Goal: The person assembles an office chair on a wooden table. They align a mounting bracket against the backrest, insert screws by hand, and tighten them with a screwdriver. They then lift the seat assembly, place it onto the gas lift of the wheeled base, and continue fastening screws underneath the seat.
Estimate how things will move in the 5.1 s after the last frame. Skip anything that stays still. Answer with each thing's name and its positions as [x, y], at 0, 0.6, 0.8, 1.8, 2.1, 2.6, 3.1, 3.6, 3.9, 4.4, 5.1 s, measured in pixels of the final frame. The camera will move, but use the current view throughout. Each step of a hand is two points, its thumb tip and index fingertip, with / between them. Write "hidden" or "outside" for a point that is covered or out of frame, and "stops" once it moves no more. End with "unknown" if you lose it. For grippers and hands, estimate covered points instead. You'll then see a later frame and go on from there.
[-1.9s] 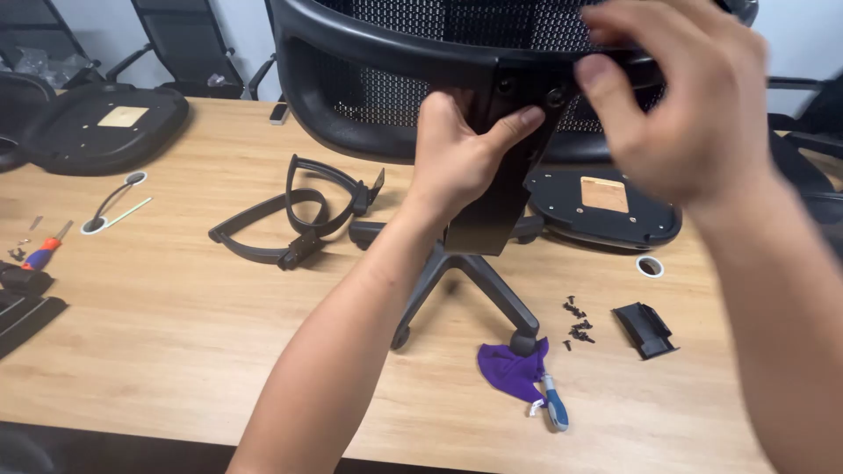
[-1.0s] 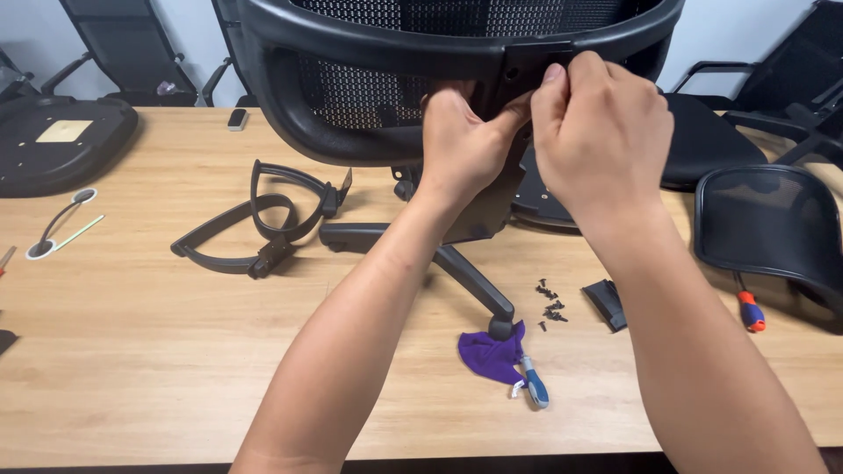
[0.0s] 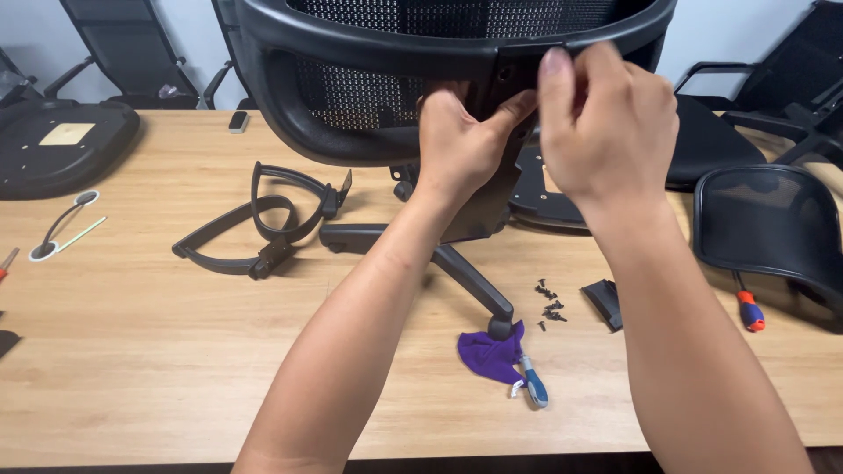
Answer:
blue and grey screwdriver: [532, 379] [532, 379] [532, 379] [526, 359] [547, 297] [623, 184] [603, 186] [599, 186] [648, 159] [636, 169] [626, 161]
black mesh chair backrest: [450, 55] [454, 57] [455, 64] [458, 40] [457, 60] [424, 57] [422, 38] [425, 38] [424, 47] [426, 55] [430, 59]
small black screw: hidden hidden hidden [530, 56] [530, 56] [530, 56] [503, 50] [512, 52] [518, 49] [516, 65] [518, 58]
left hand: [532, 94]/[518, 77] [534, 96]/[519, 75] [534, 97]/[525, 75] [516, 83]/[505, 71] [513, 78]/[501, 64] [496, 59]/[489, 52] [493, 62]/[484, 50] [497, 64]/[490, 64] [495, 55]/[487, 46] [496, 65]/[488, 55] [504, 65]/[492, 60]
right hand: [562, 61]/[574, 98] [559, 48]/[574, 92] [550, 64]/[570, 96] [517, 378]/[531, 361] [545, 301]/[554, 301] [641, 215]/[651, 198] [609, 193]/[628, 183] [590, 198]/[601, 148] [639, 174]/[689, 134] [627, 193]/[719, 132] [646, 169]/[708, 155]

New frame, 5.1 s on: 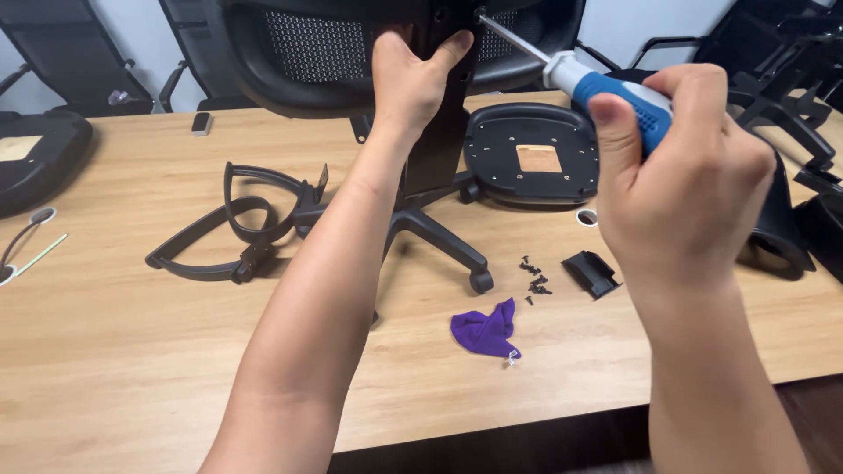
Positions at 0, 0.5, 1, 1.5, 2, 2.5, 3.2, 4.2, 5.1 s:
blue and grey screwdriver: [576, 79] [570, 73] [566, 80] [558, 81] [559, 85] [556, 71] [557, 52] [544, 92] [536, 115]
black mesh chair backrest: [399, 33] [399, 32] [398, 34] [399, 34] [400, 36] [405, 11] outside outside outside
small black screw: [481, 15] [480, 14] [480, 12] [479, 13] [477, 13] [489, 6] [495, 4] [473, 17] [478, 18]
right hand: [601, 110]/[652, 93] [560, 115]/[642, 76] [577, 137]/[650, 79] [561, 121]/[633, 74] [571, 119]/[629, 75] [544, 125]/[589, 73] [534, 104]/[567, 45] [561, 91]/[555, 97] [528, 122]/[518, 135]

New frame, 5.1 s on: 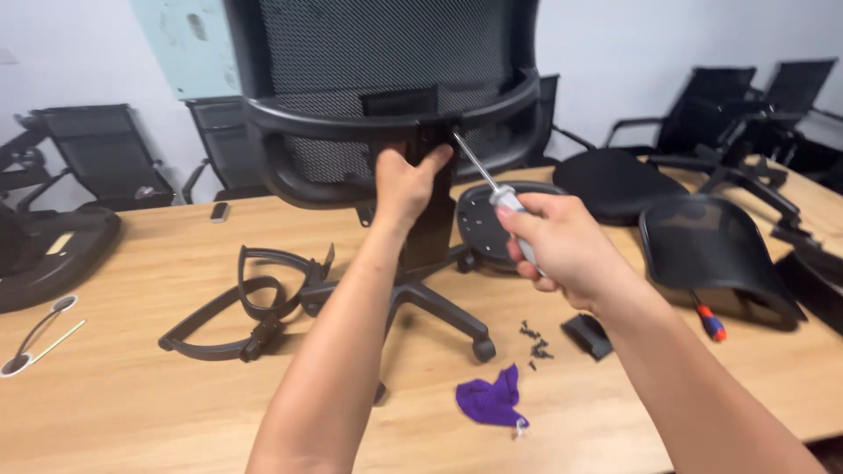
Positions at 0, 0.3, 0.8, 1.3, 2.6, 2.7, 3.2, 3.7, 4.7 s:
blue and grey screwdriver: [507, 204] [504, 207] [497, 245] [466, 263] [431, 272] [434, 269] [447, 286] [454, 291] [455, 279]
black mesh chair backrest: [393, 79] [393, 89] [385, 96] [388, 93] [438, 77] stops
small black screw: [456, 130] [453, 128] [442, 121] stops
small black screw: [532, 365] [532, 365] [532, 365] hidden hidden hidden hidden hidden [508, 256]
left hand: [448, 149]/[439, 134] [446, 146]/[436, 130] [427, 152]/[416, 144] [425, 166]/[396, 150] [449, 275]/[435, 257] [449, 279]/[438, 262] [465, 293]/[453, 279] [470, 298]/[459, 286] [471, 282]/[462, 269]
right hand: [501, 211]/[495, 220] [504, 208]/[489, 221] [497, 257]/[486, 250] [460, 271]/[457, 262] [533, 370]/[536, 336] [533, 372]/[530, 342] [528, 386]/[524, 375] [537, 376]/[531, 374] [516, 261]/[518, 259]

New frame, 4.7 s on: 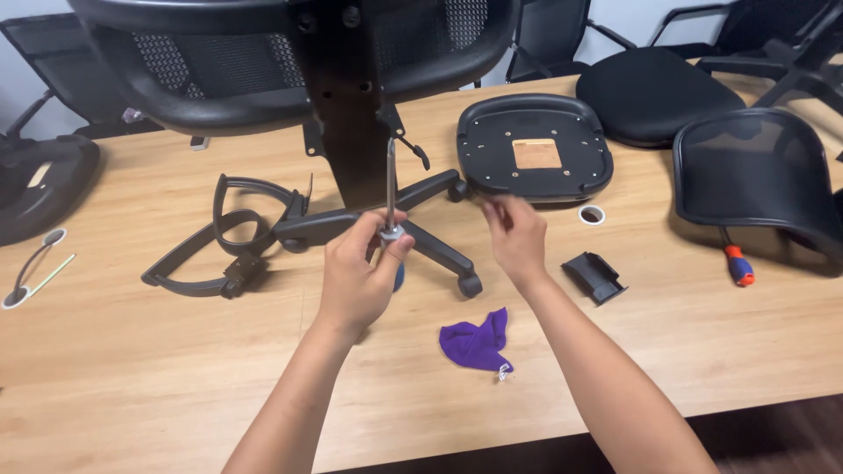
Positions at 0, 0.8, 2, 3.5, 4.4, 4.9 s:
blue and grey screwdriver: [393, 233] [244, 154] [287, 81] [272, 93] [283, 96] [290, 93]
black mesh chair backrest: [296, 46] [296, 46] [278, 4] outside outside outside
small black screw: [479, 198] [279, 126] [251, 41] hidden [258, 48] [251, 46]
left hand: [411, 237]/[402, 221] [275, 120]/[256, 104] [314, 63]/[309, 64] [302, 72]/[296, 83] [314, 76]/[304, 67] [322, 78]/[300, 58]
right hand: [485, 204]/[489, 202] [299, 136]/[301, 116] [296, 43]/[291, 26] [302, 73]/[261, 37] [295, 55]/[295, 38] [294, 49]/[284, 33]

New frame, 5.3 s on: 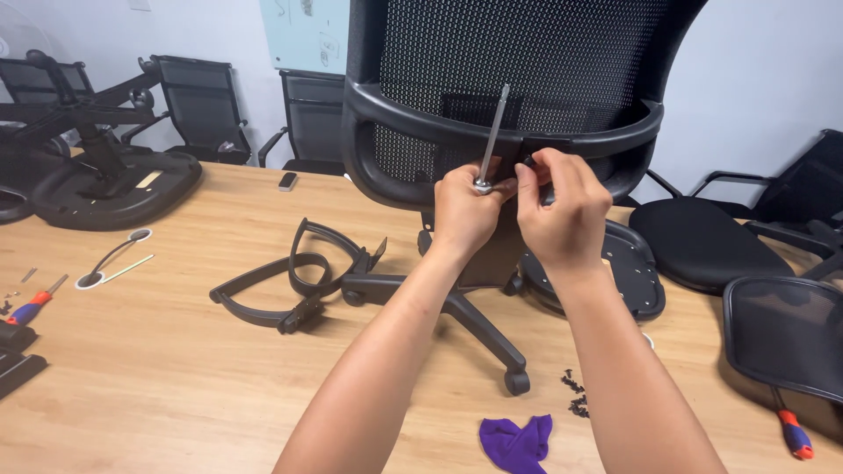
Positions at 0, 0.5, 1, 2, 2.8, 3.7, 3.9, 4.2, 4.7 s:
blue and grey screwdriver: [482, 183] [482, 184] [480, 181] [481, 183] [538, 286] [567, 389] [571, 402] [580, 421] [590, 441]
black mesh chair backrest: [510, 86] [511, 87] [507, 87] [499, 103] [453, 156] stops
left hand: [515, 179]/[496, 161] [514, 180]/[506, 164] [503, 179]/[502, 160] [503, 176]/[502, 163] [543, 270]/[553, 252] [571, 388]/[565, 393] [574, 408]/[562, 406] [580, 435]/[561, 423] [582, 404]/[575, 389]
right hand: [523, 163]/[536, 158] [518, 153]/[544, 182] [506, 157]/[541, 177] [510, 152]/[538, 173] [558, 239]/[564, 244] [601, 393]/[602, 379] [598, 404]/[597, 388] [596, 398]/[594, 388] [593, 385]/[593, 386]

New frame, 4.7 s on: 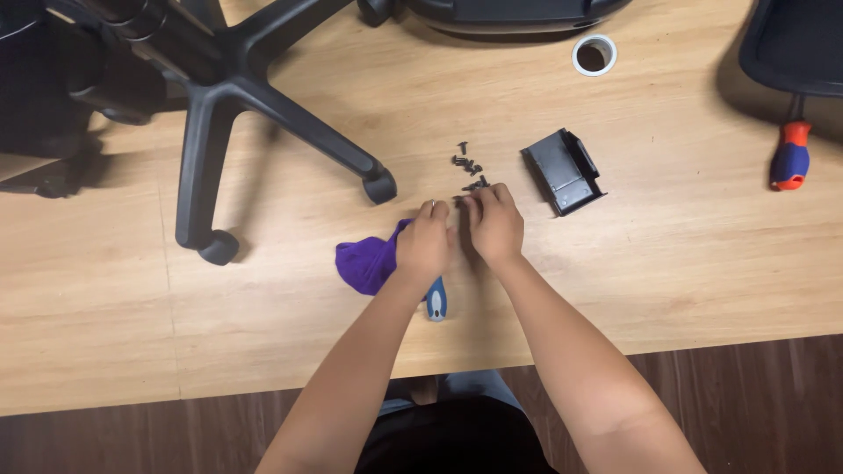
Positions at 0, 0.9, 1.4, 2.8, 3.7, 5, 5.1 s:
small black screw: [468, 196] [475, 193] [315, 190] hidden hidden hidden hidden
small black screw: hidden [445, 197] [260, 206] hidden hidden hidden hidden
left hand: [452, 230]/[444, 211] [445, 201]/[447, 191] [256, 222]/[262, 170] unknown
right hand: [469, 200]/[472, 199] [473, 186]/[477, 191] [318, 209]/[326, 155] unknown

